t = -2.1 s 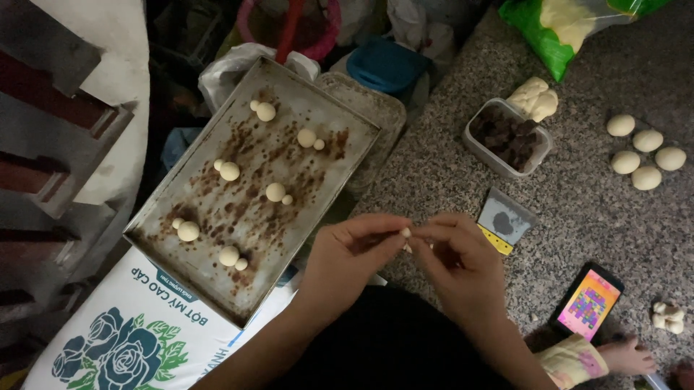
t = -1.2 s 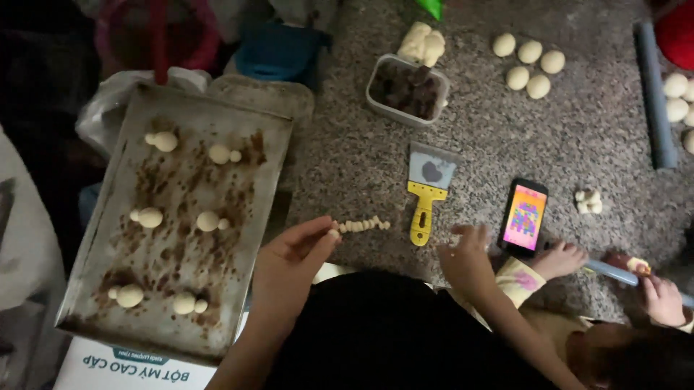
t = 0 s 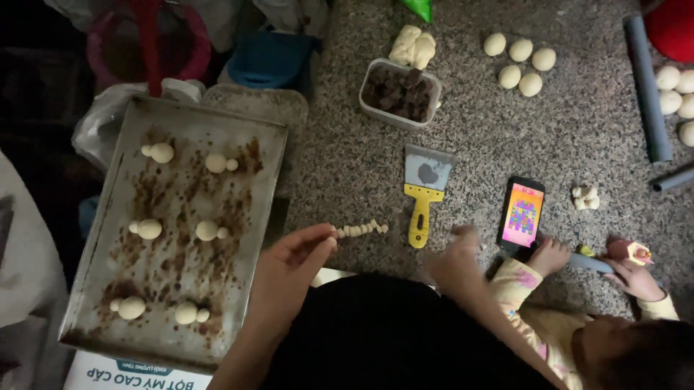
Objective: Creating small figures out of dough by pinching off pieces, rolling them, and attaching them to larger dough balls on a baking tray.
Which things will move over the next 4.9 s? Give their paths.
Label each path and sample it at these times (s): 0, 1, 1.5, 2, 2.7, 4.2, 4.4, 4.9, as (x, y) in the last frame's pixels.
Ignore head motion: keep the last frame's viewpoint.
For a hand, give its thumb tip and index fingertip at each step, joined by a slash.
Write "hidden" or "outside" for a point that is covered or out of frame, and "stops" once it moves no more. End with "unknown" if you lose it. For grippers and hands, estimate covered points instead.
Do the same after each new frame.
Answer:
small dough piece: (334, 233) (191, 316) hidden hidden hidden (199, 316) stops
left hand: (325, 251)/(328, 233) (211, 316)/(209, 313) (193, 326)/(171, 321) (195, 314)/(171, 315) (196, 314)/(170, 324) (319, 239)/(324, 226) (330, 223)/(334, 217) (347, 220)/(336, 218)
right hand: (431, 252)/(452, 235) (327, 297)/(318, 281) (329, 297)/(324, 284) (328, 298)/(322, 286) (365, 283)/(358, 266) (392, 271)/(388, 266) (382, 266)/(375, 258) (379, 262)/(375, 252)

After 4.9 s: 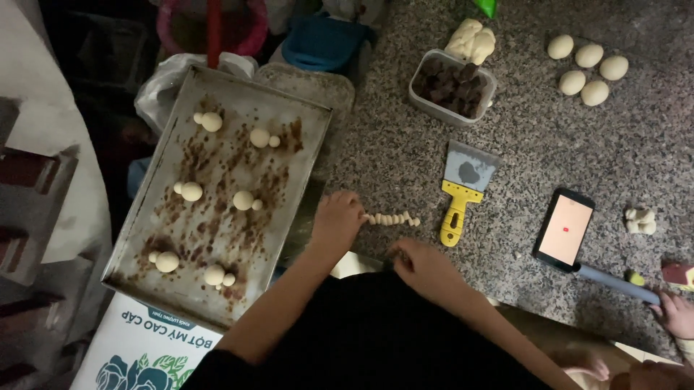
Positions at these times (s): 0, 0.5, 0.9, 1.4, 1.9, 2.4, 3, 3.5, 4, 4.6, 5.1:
small dough piece: (365, 217) (379, 240) (375, 239) (378, 242) (379, 244) (380, 244) (379, 240) (377, 242) (379, 248) (378, 239) (374, 245)
left hand: (369, 215)/(359, 212) (375, 241)/(374, 240) (372, 238)/(370, 238) (375, 241)/(370, 239) (374, 242)/(376, 242) (373, 238)/(374, 242) (376, 239)/(377, 238) (370, 236)/(379, 242) (372, 241)/(375, 249) (378, 245)/(374, 238) (368, 239)/(373, 232)
right hand: (396, 261)/(394, 251) (387, 243)/(380, 233) (379, 250)/(380, 243) (382, 247)/(381, 247) (384, 253)/(386, 243) (386, 248)/(388, 248) (387, 244)/(385, 239) (381, 249)/(382, 247) (385, 252)/(387, 251) (386, 248)/(381, 242) (376, 246)/(376, 241)

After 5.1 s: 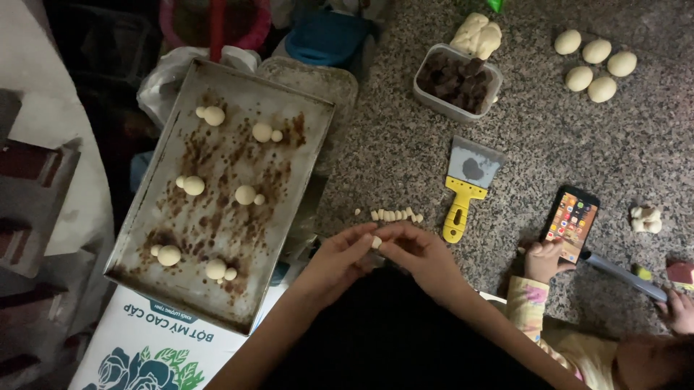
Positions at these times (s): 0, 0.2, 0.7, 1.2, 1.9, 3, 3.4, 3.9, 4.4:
small dough piece: (376, 243) (379, 240) (383, 233) (384, 232) (378, 230) (386, 238) (381, 241) (371, 241) (332, 254)
left hand: (370, 236)/(376, 230) (372, 234)/(378, 233) (381, 243)/(382, 235) (382, 239)/(391, 256) (376, 244)/(385, 250) (374, 249)/(388, 251) (369, 244)/(377, 245) (356, 240)/(369, 243) (334, 260)/(332, 248)
right hand: (378, 244)/(378, 238) (382, 245)/(380, 241) (388, 242)/(388, 232) (388, 241)/(394, 237) (393, 243)/(389, 225) (390, 251)/(382, 234) (381, 252)/(376, 233) (367, 251)/(365, 233) (341, 263)/(334, 247)

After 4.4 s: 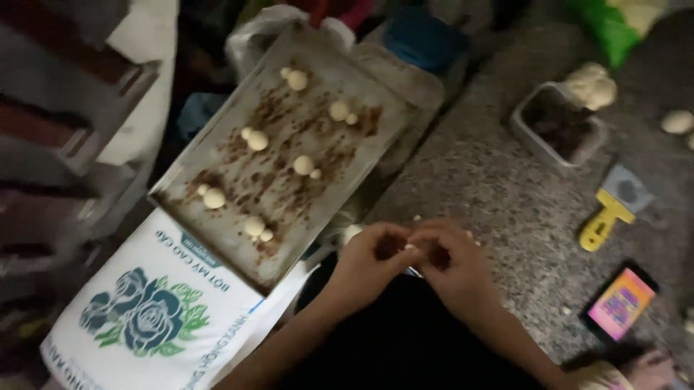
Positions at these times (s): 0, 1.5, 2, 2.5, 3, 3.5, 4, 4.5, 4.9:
small dough piece: (410, 248) (252, 227) hidden hidden hidden hidden hidden hidden hidden
small dough piece: hidden (480, 242) (480, 242) (480, 242) (490, 240) (508, 242) (531, 246) (514, 242) (438, 249)
left hand: (413, 256)/(411, 242) (242, 228)/(244, 224) (369, 196)/(375, 190) (440, 223)/(448, 217) (474, 249)/(479, 245) (515, 245)/(520, 234) (470, 222)/(480, 212) (504, 247)/(498, 237) (448, 259)/(438, 241)
right hand: (416, 259)/(414, 242) (389, 269)/(386, 243) (456, 262)/(460, 257) (517, 257)/(517, 249) (508, 250)/(507, 247) (530, 253)/(523, 251) (548, 254)/(553, 245) (526, 257)/(528, 237) (467, 262)/(462, 257)

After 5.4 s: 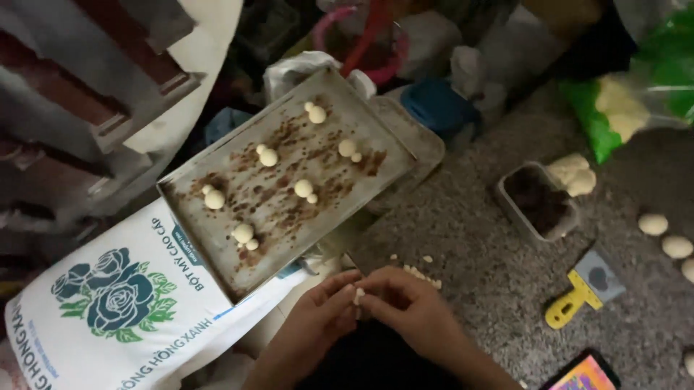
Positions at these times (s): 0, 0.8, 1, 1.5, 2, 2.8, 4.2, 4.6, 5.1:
small dough piece: (359, 295) (244, 295) (233, 307) (234, 300) (236, 307) (257, 285) (275, 300) (275, 303) (278, 306)
left hand: (347, 292)/(359, 278) (217, 318)/(226, 299) (196, 332)/(213, 302) (215, 328)/(227, 311) (216, 333)/(202, 313) (245, 304)/(263, 297) (259, 316)/(277, 304) (262, 313)/(279, 308) (265, 314)/(281, 311)
right hand: (367, 303)/(360, 295) (248, 303)/(240, 299) (231, 320)/(215, 306) (232, 317)/(226, 309) (244, 319)/(237, 313) (254, 300)/(251, 287) (274, 308)/(264, 301) (273, 319)/(262, 305) (277, 327)/(261, 300)

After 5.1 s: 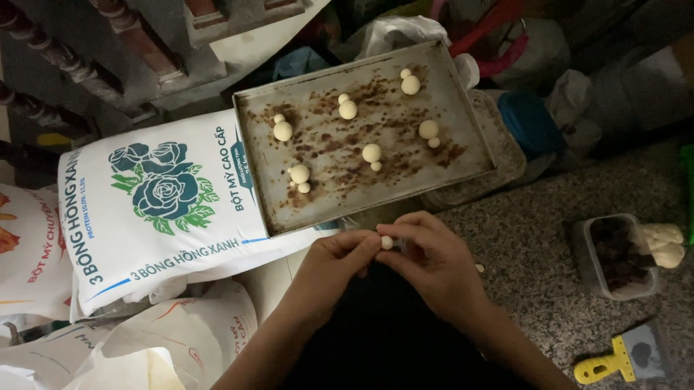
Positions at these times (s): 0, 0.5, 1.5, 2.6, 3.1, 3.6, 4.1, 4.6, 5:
small dough piece: (386, 242) (381, 244) (311, 153) hidden hidden (311, 163) stops
small dough piece: hidden hidden hidden (486, 260) (493, 275) (521, 264) (422, 215) (398, 243) (401, 234)
left hand: (374, 244)/(385, 247) (374, 249)/(382, 248) (310, 148)/(307, 148) (312, 143)/(307, 152) (334, 201)/(327, 194) (370, 231)/(373, 221) (419, 226)/(421, 219) (386, 236)/(397, 258) (389, 230)/(405, 245)
right hand: (385, 261)/(380, 230) (382, 256)/(377, 239) (433, 245)/(434, 232) (474, 262)/(474, 252) (499, 281)/(501, 276) (522, 271)/(519, 275) (429, 226)/(427, 218) (407, 247)/(400, 229) (409, 242)/(407, 242)

